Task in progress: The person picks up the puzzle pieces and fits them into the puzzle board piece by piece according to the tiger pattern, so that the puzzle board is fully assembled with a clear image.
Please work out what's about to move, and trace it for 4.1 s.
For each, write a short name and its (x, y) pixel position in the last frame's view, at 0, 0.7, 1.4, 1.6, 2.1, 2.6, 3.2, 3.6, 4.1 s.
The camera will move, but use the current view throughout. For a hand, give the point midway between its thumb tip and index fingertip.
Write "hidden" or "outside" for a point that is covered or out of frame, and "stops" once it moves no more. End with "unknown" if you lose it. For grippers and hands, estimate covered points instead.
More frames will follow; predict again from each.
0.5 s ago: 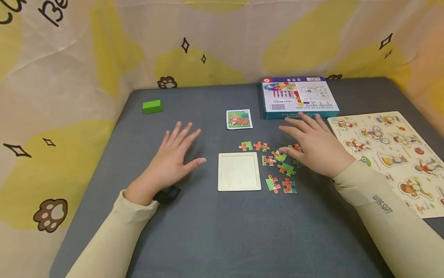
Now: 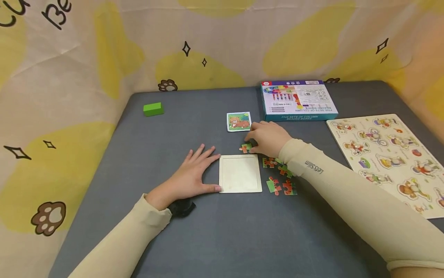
green corner puzzle piece with tiger ear: (246, 148) (232, 159) (227, 162) stops
edge puzzle piece with tiger face: (269, 162) (269, 162) (268, 162) (268, 162) (268, 162) (261, 168) (227, 169) (223, 169) (224, 168)
right hand: (246, 148) (228, 157) (226, 174) (225, 173) (269, 165) (262, 169) (226, 171) (228, 184) (226, 184)

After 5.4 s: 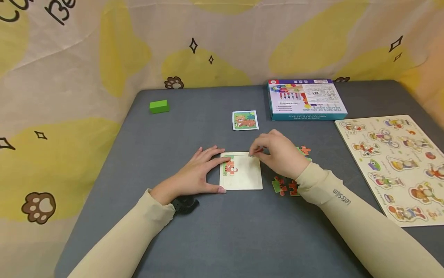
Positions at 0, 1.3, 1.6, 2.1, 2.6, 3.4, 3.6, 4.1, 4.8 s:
orange tiger body puzzle piece: (257, 152) (238, 167) (239, 167) stops
green corner puzzle piece with tiger chest: (286, 158) (286, 158) (286, 158) (286, 158) (285, 158) (285, 158) (284, 158) (243, 169) (238, 176)
right hand: (251, 155) (240, 180) (241, 177) (240, 179) (253, 169) (286, 158) (281, 159) (244, 170) (240, 176)

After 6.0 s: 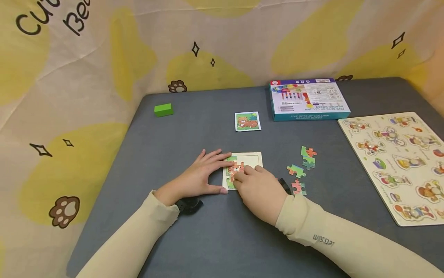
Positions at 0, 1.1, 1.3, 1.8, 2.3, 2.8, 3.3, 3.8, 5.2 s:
green corner puzzle piece with tiger hind leg: (309, 152) (309, 152) (309, 152) (309, 152) (308, 152) (304, 152) (283, 145) (260, 147) (256, 180)
right hand: (238, 188) (229, 185) (229, 184) (233, 184) (305, 150) (300, 152) (274, 146) (254, 147) (250, 178)

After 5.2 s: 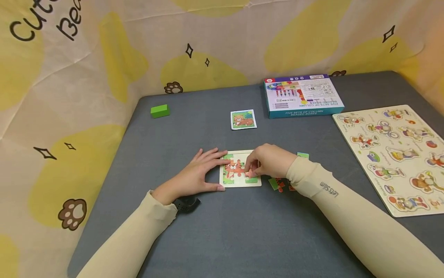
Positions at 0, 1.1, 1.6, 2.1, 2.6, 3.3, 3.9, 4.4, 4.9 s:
edge puzzle piece with tiger legs and grass: (277, 184) (273, 184) (264, 195) (237, 174) (238, 177) stops
right hand: (246, 175) (273, 187) (262, 198) (234, 174) (234, 174) (237, 181) (247, 185) (241, 181) (248, 187)

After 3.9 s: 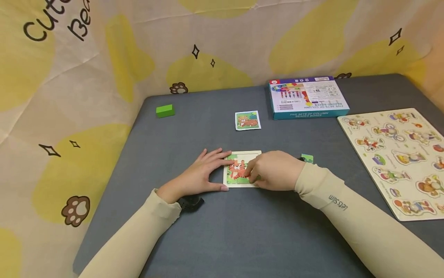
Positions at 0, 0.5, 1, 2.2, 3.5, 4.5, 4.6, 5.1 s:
green and teal corner puzzle piece: (307, 159) (307, 159) (307, 159) (307, 159) (307, 159) (305, 158) (305, 158) (269, 157)
left hand: (229, 176) (229, 175) (228, 175) (230, 185) (239, 192) (236, 181) (232, 176) (232, 173)
right hand: (251, 185) (245, 181) (252, 188) (253, 188) (258, 180) (296, 160) (299, 160) (266, 160)

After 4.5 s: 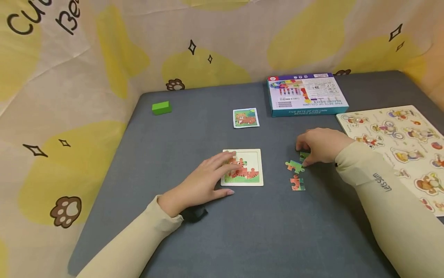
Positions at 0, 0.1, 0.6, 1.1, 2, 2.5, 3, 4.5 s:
green and teal corner puzzle piece: (305, 157) (304, 157) (268, 156) (256, 157) stops
green edge puzzle piece with orange tab: (295, 166) (295, 166) (295, 166) (295, 166) (294, 167) (288, 167) (247, 156) (242, 155)
left hand: (235, 180) (231, 175) (230, 172) (234, 178) (234, 178) unknown
right hand: (296, 159) (299, 159) (265, 159) (256, 167) (298, 170) (288, 169) (251, 157) (247, 159)

